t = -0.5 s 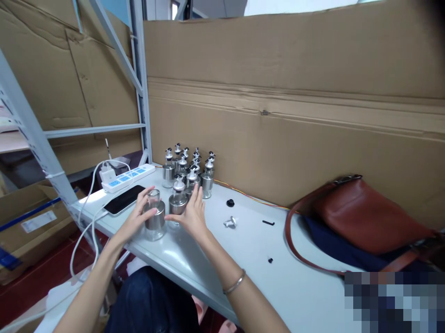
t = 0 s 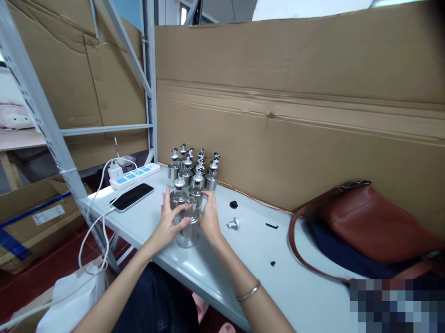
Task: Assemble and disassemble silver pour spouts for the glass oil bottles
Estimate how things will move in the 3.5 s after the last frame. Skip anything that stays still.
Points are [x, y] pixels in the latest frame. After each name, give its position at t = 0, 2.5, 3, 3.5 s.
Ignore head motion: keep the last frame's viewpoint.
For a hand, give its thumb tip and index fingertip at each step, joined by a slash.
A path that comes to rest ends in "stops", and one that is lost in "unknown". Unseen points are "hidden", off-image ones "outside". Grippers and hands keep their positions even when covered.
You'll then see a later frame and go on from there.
glass oil bottle with steel sleeve: [187, 226] [268, 264] stops
silver pour spout: [233, 224] [233, 224] [238, 222] [231, 200]
steel-sleeved oil bottle with spout: [179, 201] [175, 179] stops
left hand: [188, 216]/[189, 208] [247, 207]/[249, 205] [240, 222]/[240, 222] [233, 199]/[230, 203]

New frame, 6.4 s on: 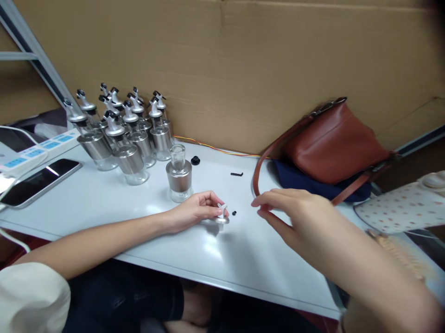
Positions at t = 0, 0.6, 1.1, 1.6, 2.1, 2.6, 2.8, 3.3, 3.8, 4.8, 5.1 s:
silver pour spout: [222, 216] [219, 215] [218, 214] [219, 211] [216, 209] [215, 212] [214, 216] [214, 212] [214, 203] [228, 189] [232, 192]
small black spout cap: [234, 213] [231, 208] [228, 203] [226, 201] [223, 201] [221, 204] [221, 206] [221, 204] [222, 195] [234, 180] hidden
black rubber stopper: [195, 160] [195, 160] [195, 160] [195, 160] [195, 160] [195, 160] [195, 160] [195, 160] [195, 160] [198, 161] [211, 177]
left hand: [227, 210]/[219, 204] [225, 211]/[220, 207] [224, 211]/[221, 206] [224, 209]/[219, 204] [223, 207]/[223, 199] [221, 211]/[222, 205] [222, 214]/[220, 207] [223, 206]/[217, 195] [212, 186]/[210, 180] [198, 160]/[200, 162] [210, 175]/[210, 178]
right hand: [258, 213]/[251, 216] [239, 210]/[233, 214] [225, 208]/[227, 204] [227, 204]/[224, 205] [226, 203]/[226, 206] [225, 204]/[222, 207] [225, 206]/[225, 209] [223, 203]/[223, 204] [222, 199]/[226, 199] [233, 184]/[233, 181] [234, 189]/[240, 185]

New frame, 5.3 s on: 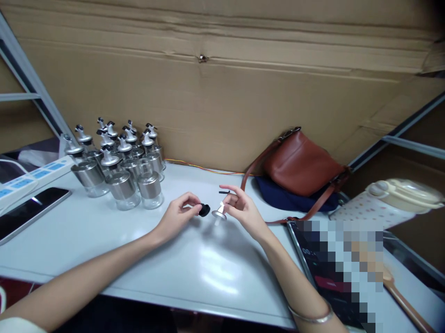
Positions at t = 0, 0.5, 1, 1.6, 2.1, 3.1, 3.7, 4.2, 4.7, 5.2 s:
silver pour spout: [220, 211] [219, 201] [213, 204] [210, 209] [208, 212] [210, 209] [205, 209] [205, 211] [200, 218] [202, 214]
black rubber stopper: [204, 210] [201, 206] [200, 204] [201, 209] [200, 213] [203, 211] [201, 212] [202, 215] [197, 222] [199, 218]
left hand: [201, 205]/[200, 207] [196, 204]/[197, 202] [195, 202]/[194, 199] [201, 210]/[196, 208] [198, 212]/[191, 210] [200, 211]/[199, 207] [201, 216]/[203, 206] [203, 221]/[201, 209] [201, 232]/[196, 221] [201, 227]/[201, 214]
right hand: [222, 206]/[220, 193] [223, 202]/[227, 200] [216, 207]/[221, 205] [209, 212]/[211, 211] [207, 214]/[216, 216] [211, 208]/[210, 207] [203, 215]/[202, 208] [201, 219]/[202, 211] [200, 226]/[202, 223] [203, 224]/[204, 219]

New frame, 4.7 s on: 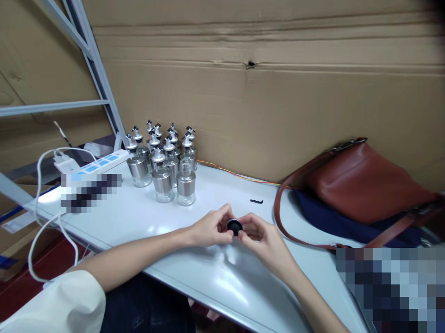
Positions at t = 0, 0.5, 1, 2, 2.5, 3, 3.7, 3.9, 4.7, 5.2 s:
silver pour spout: [235, 223] [237, 219] [240, 216] [233, 214] [233, 216] [232, 221] [228, 218] stops
black rubber stopper: [234, 227] [237, 224] [239, 223] [228, 220] [230, 222] [227, 227] [223, 220] [223, 222] stops
thin black spout lever: [257, 201] [257, 201] [257, 201] [258, 198] [241, 213] [241, 211] [237, 213] [239, 209] [236, 211] [236, 212]
left hand: [235, 238]/[230, 226] [236, 233]/[236, 220] [238, 231]/[240, 214] [233, 226]/[235, 218] [232, 227]/[239, 219] [228, 234]/[234, 222] [224, 226]/[227, 210] [226, 229]/[226, 203] [227, 231]/[233, 207] [227, 230]/[234, 210]
right hand: [236, 232]/[237, 229] [239, 230]/[239, 225] [239, 227]/[244, 225] [253, 201]/[257, 201] [246, 213]/[239, 214] [244, 211]/[236, 212] [239, 206]/[241, 209] [241, 207]/[239, 207] [238, 209]/[236, 207] [237, 211]/[238, 209]

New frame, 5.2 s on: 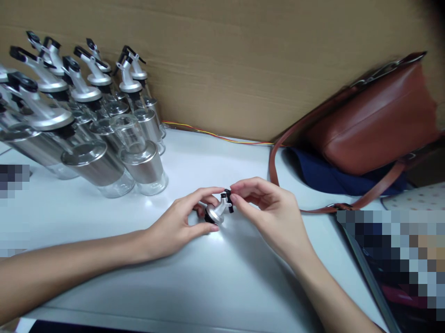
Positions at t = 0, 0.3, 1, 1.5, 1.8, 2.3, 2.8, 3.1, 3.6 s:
left hand: [216, 225]/[224, 193] [217, 227]/[224, 195] [217, 229]/[223, 190] [218, 232]/[223, 195] [218, 232]/[223, 192] [220, 233]/[224, 191] [219, 232]/[225, 191] [219, 235]/[225, 193] [220, 241]/[214, 207]
right hand: [231, 197]/[230, 194] [227, 200]/[228, 196] [232, 197]/[230, 199] [231, 199]/[233, 196] [231, 197]/[228, 195] [229, 198]/[222, 198] [230, 202]/[227, 199] [230, 214]/[226, 199] [227, 221]/[226, 204]

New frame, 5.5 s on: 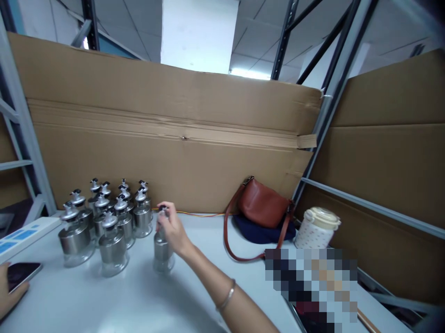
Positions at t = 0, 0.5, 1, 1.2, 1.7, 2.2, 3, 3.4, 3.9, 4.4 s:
glass oil bottle with steel sleeve: [163, 250] [213, 278] [212, 278] [211, 281] [209, 286] [197, 282] [139, 235] [134, 238] [127, 240] [132, 238]
silver pour spout: [164, 215] [222, 243] [217, 244] [216, 248] [218, 251] [203, 246] [137, 210] [131, 212] [124, 213] [129, 211]
thin black spout lever: [167, 210] [228, 238] [222, 235] [219, 239] [218, 241] [203, 237] [137, 204] [131, 205] [125, 205] [129, 203]
steel-sleeved oil bottle with spout: [76, 240] [76, 240] [76, 240] [76, 240] [76, 240] [76, 240] [74, 235] [74, 233] [72, 236] [69, 234]
steel-sleeved oil bottle with spout: [113, 249] [113, 249] [113, 249] [113, 249] [113, 249] [113, 249] [107, 246] [98, 241] stops
right hand: [159, 218]/[157, 207] [224, 245]/[212, 238] [216, 244]/[208, 245] [215, 247]/[208, 248] [214, 254]/[213, 244] [200, 248]/[199, 244] [118, 259]/[148, 224] [116, 260]/[147, 229] [116, 260]/[143, 233] [132, 260]/[146, 233]

